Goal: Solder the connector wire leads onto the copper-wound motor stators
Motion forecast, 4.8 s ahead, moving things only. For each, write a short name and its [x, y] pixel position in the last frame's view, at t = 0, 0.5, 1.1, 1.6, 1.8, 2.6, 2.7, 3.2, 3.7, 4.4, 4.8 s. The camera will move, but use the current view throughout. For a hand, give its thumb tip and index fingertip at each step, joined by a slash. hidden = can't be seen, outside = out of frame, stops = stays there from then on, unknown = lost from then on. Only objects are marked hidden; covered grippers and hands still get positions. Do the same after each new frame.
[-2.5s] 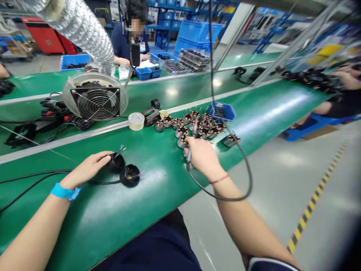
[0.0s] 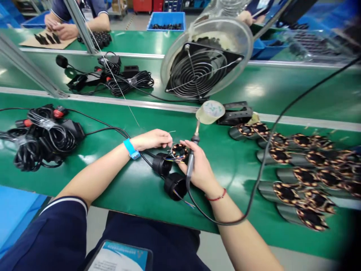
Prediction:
gray soldering iron: [192, 154] [210, 157] [195, 161] [196, 161] [197, 160] [210, 153] [209, 152] [214, 152] [225, 164] [221, 164] [221, 164]
copper-wound motor stator: [179, 153] [191, 149] [189, 154] [187, 150] [188, 149] [191, 148] [191, 147] [192, 143] stops
black connector cap with cable and wire leads: [162, 165] [166, 165] [163, 165] [164, 161] [165, 162] [166, 156] [168, 150] [165, 156] [167, 148] stops
thin silver solder wire: [123, 96] [145, 106] [141, 109] [135, 112] [139, 110] [141, 106] [144, 101] [146, 105] [147, 105] [152, 108] [152, 109]
left hand: [174, 141]/[170, 147] [176, 159]/[172, 157] [169, 162]/[166, 164] [171, 144]/[165, 156] [173, 149]/[167, 159] [178, 143]/[175, 147] [179, 137]/[175, 141] [181, 142]/[177, 145] [176, 135]/[175, 138] stops
right hand: [177, 160]/[182, 143] [192, 159]/[200, 139] [176, 159]/[182, 144] [176, 154]/[188, 142] [176, 155]/[190, 142] [192, 151]/[201, 138] [192, 150]/[202, 136] [201, 147]/[207, 134] [209, 153]/[210, 149] [206, 154]/[206, 150] [206, 154]/[207, 150]

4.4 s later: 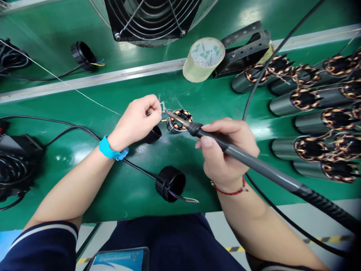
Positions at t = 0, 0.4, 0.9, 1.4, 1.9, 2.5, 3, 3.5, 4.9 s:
gray soldering iron: [228, 149] [228, 149] [231, 146] [210, 129] [190, 123] [189, 127] [200, 126] [245, 155] [242, 165]
thin silver solder wire: [73, 89] [75, 89] [77, 89] [72, 88] [60, 84] [47, 92] [46, 95] [56, 105] [69, 112]
left hand: [157, 113]/[156, 118] [157, 113]/[158, 118] [157, 113]/[158, 118] [156, 113]/[158, 117] [156, 113]/[157, 118] [162, 122]/[164, 123] [167, 130]/[165, 129] [154, 122]/[157, 128] [155, 120]/[157, 126]
right hand: [202, 137]/[201, 130] [203, 137]/[203, 129] [202, 136]/[207, 121] [185, 125]/[186, 101] [171, 126]/[177, 101] [169, 127]/[176, 100] [172, 125]/[184, 97] [218, 140]/[219, 119] [214, 150]/[212, 137]

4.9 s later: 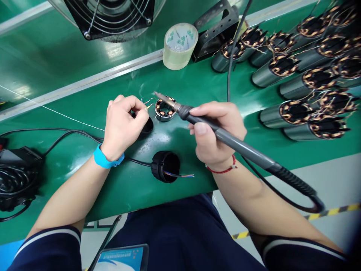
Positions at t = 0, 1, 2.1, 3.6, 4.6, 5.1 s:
gray soldering iron: [217, 132] [183, 115] [177, 117] [214, 150] [212, 154] [216, 154]
thin silver solder wire: [56, 114] [36, 90] [39, 72] [44, 101] [71, 113] [69, 111]
left hand: [141, 111]/[144, 117] [143, 117]/[141, 114] [144, 114]/[143, 118] [146, 117]/[148, 124] stops
right hand: [193, 125]/[188, 113] [172, 109]/[160, 87] [156, 117]/[153, 90] [190, 140]/[195, 125] [188, 146]/[189, 139] [189, 142]/[189, 133]

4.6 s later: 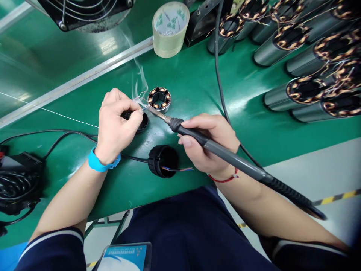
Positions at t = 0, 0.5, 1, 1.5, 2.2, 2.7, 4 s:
gray soldering iron: [209, 145] [213, 144] [212, 145] [174, 96] [183, 99] [172, 97] [169, 93]
copper-wound motor stator: [159, 100] [159, 100] [159, 100] [156, 103] [171, 104] [159, 104] [158, 100]
black connector cap with cable and wire leads: [139, 121] [138, 121] [138, 120] [137, 121] [147, 121] [136, 125] [136, 115]
thin silver solder wire: [54, 114] [51, 111] [44, 110] [20, 88] stops
left hand: [137, 110]/[141, 117] [138, 110]/[141, 117] [137, 110]/[141, 116] [139, 117]/[134, 100] [142, 107]/[142, 109] [146, 100]/[143, 105] [146, 92]/[142, 96]
right hand: [183, 138]/[182, 130] [183, 134]/[182, 124] [183, 138]/[181, 129] [162, 101]/[146, 78] [159, 111]/[148, 80] [170, 108]/[152, 77] [163, 100]/[151, 71]

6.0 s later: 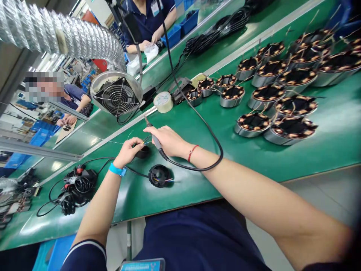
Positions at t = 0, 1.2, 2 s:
gray soldering iron: [155, 139] [157, 137] [232, 68]
copper-wound motor stator: hidden [156, 143] [137, 127]
black connector cap with cable and wire leads: [142, 151] [146, 154] [134, 138]
left hand: [145, 146]/[144, 148] [150, 139]/[150, 145] [102, 134]/[105, 132]
right hand: [155, 143]/[144, 133] [153, 137]/[147, 130] [206, 67]/[208, 70]

